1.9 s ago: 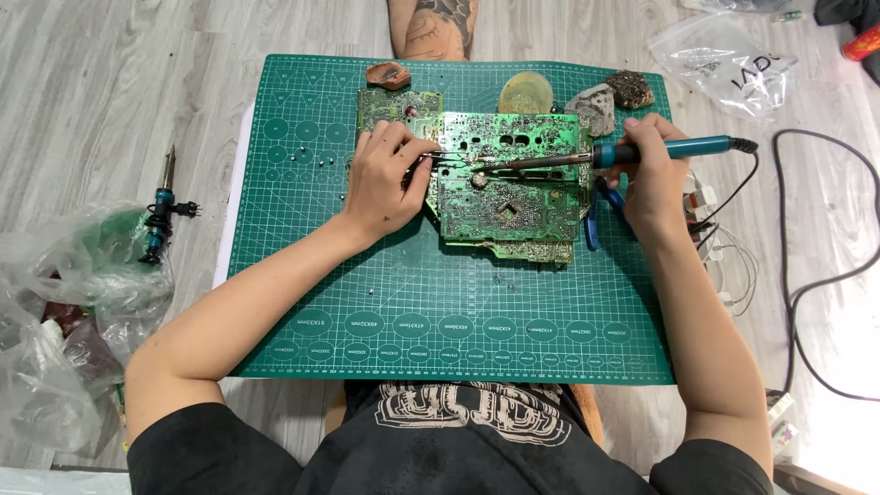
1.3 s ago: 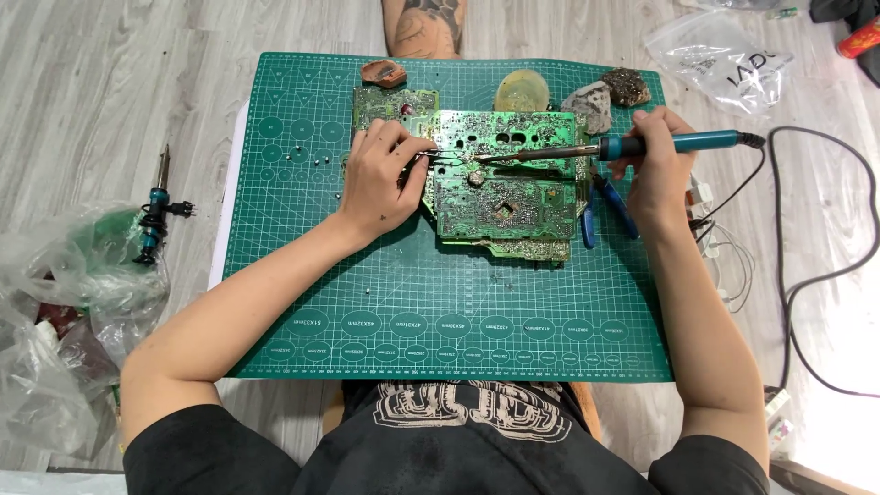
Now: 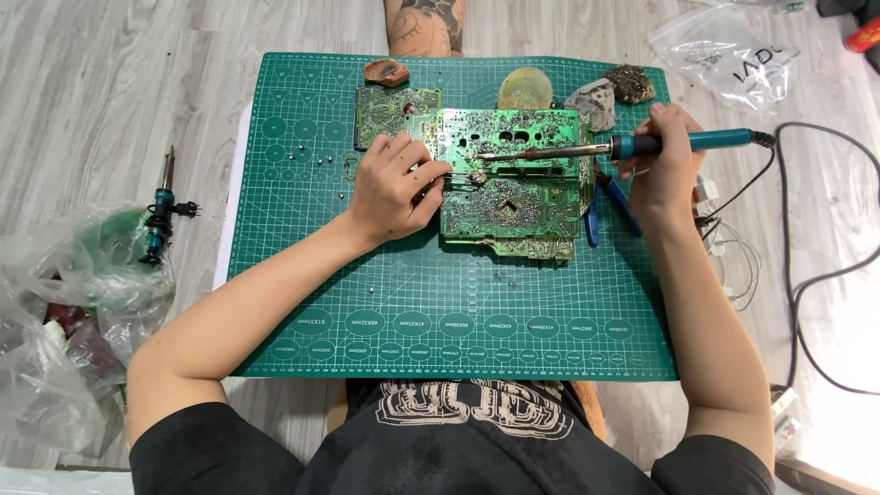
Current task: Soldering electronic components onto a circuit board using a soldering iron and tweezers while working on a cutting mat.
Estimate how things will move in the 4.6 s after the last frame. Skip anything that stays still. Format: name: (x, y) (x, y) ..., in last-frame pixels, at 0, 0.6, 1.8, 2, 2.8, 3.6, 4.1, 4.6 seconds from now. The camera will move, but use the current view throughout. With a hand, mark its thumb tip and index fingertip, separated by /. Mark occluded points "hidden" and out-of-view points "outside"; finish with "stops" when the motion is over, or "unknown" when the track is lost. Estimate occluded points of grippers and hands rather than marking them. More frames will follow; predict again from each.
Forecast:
right hand: (664, 102)/(649, 134) (646, 108)/(640, 138) (643, 109)/(639, 137) (645, 110)/(641, 138) (645, 108)/(642, 140) (652, 108)/(647, 140) (649, 107)/(643, 139) (645, 110)/(638, 141)

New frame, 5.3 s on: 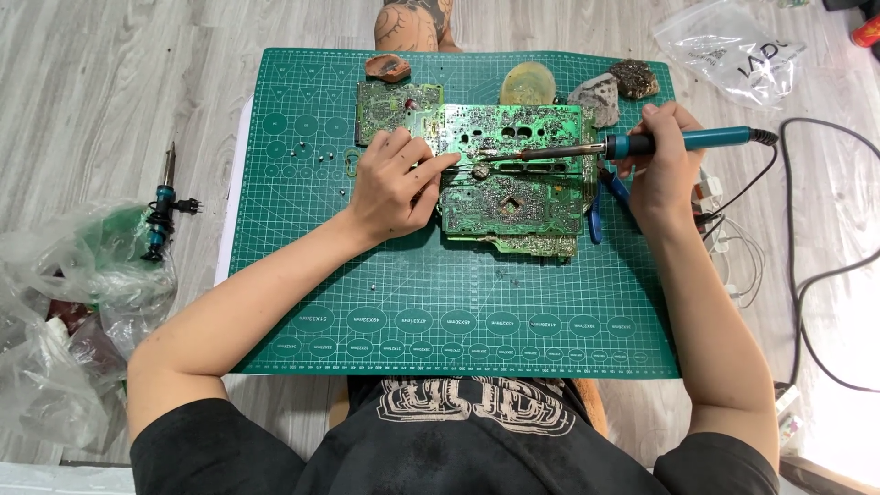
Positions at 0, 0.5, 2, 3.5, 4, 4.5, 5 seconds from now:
teal soldering iron with black grip: (619, 146) (621, 144) (617, 148) (612, 163) (612, 165) (630, 154) (626, 158)
left hand: (435, 168)/(458, 159) (434, 172)/(470, 166) (438, 181)/(466, 173) (432, 171)/(475, 168) (433, 172)/(476, 167) (432, 167)/(466, 159) (431, 171)/(460, 167)
right hand: (652, 103)/(647, 136) (656, 103)/(650, 137) (650, 110)/(647, 135) (641, 122)/(633, 157) (643, 124)/(635, 160) (668, 108)/(658, 141) (661, 113)/(652, 147)

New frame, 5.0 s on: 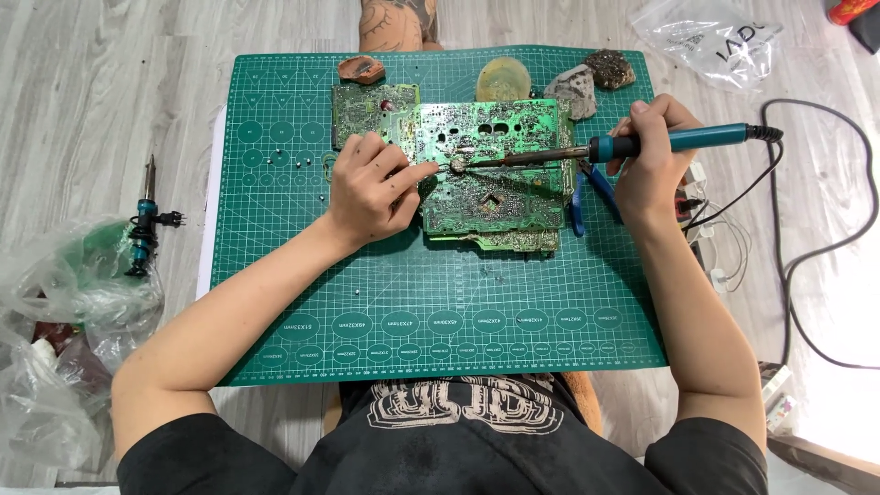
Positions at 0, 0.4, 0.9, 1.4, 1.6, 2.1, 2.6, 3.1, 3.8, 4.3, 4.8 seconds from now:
right hand: (639, 102)/(632, 137) (639, 100)/(634, 135) (636, 95)/(631, 130) (650, 89)/(643, 121) (640, 92)/(635, 123) (639, 89)/(635, 122) (635, 95)/(631, 128) (628, 104)/(623, 137) (630, 101)/(624, 134) (638, 96)/(632, 131) (642, 96)/(634, 129)

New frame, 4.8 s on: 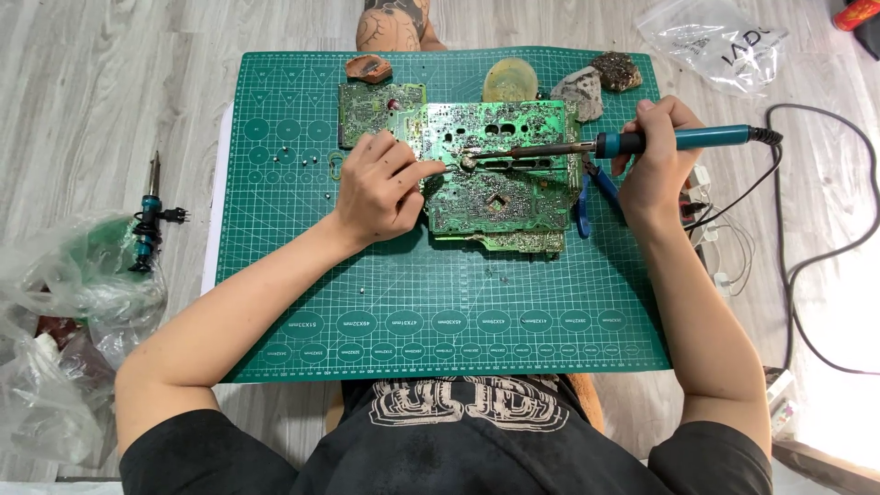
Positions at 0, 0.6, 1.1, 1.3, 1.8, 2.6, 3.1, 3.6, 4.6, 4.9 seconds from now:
left hand: (411, 175)/(442, 168) (413, 177)/(449, 165) (412, 176)/(455, 166) (414, 175)/(454, 165) (414, 178)/(452, 169) (418, 176)/(461, 164) stops

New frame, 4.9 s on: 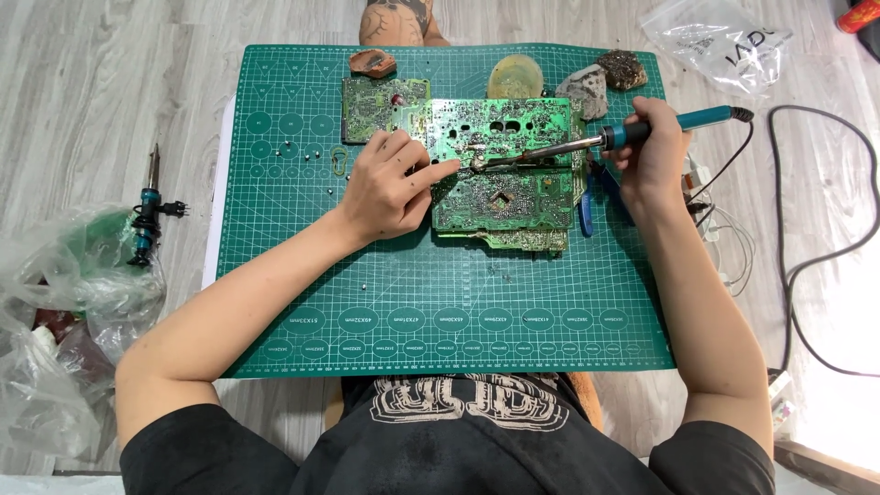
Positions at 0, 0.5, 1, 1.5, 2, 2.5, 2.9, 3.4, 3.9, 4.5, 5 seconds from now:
teal soldering iron with black grip: (613, 138) (615, 134) (612, 139) (611, 136) (608, 139) (628, 136) (632, 136) (623, 137) (625, 136) (609, 139) (632, 135)
left hand: (420, 172)/(465, 160) (419, 173)/(465, 161) (419, 174)/(464, 162) (419, 172)/(464, 161) (419, 172)/(464, 161) (419, 173)/(463, 161) (420, 173)/(464, 160) (422, 172)/(463, 161) (420, 171)/(463, 158) (418, 165)/(459, 155) (420, 167)/(450, 152)
right hand: (643, 98)/(636, 123) (645, 96)/(638, 121) (641, 99)/(632, 124) (642, 99)/(632, 125) (637, 98)/(628, 126) (663, 94)/(654, 121) (669, 89)/(658, 121) (662, 92)/(646, 124) (666, 90)/(653, 122) (647, 96)/(634, 128) (677, 94)/(667, 115)

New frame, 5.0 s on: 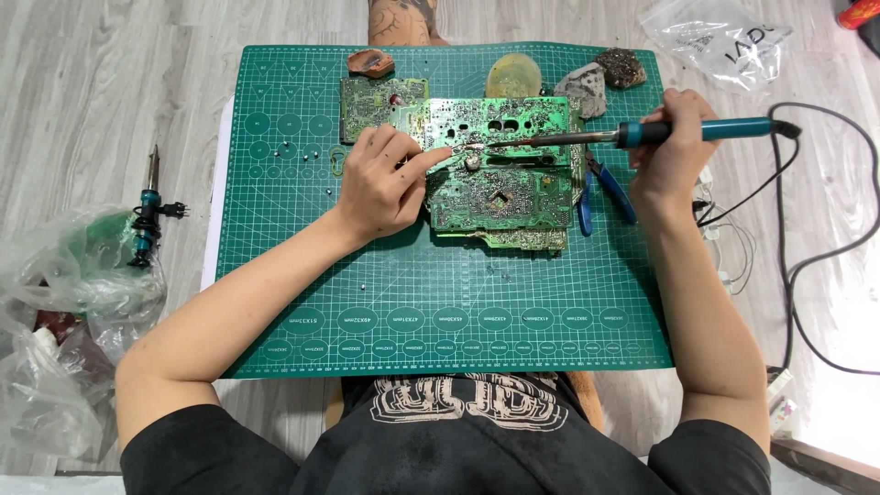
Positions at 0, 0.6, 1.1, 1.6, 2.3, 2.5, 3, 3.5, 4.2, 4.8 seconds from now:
teal soldering iron with black grip: (631, 135) (609, 145) (610, 143) (603, 139) stops
right hand: (676, 93)/(666, 115) (643, 95)/(635, 128) (647, 95)/(639, 128) (637, 97)/(630, 128) (627, 100)/(622, 129) (635, 98)/(629, 129) (626, 102)/(620, 132) (626, 101)/(626, 128) (624, 102)/(623, 132) (632, 99)/(630, 128)

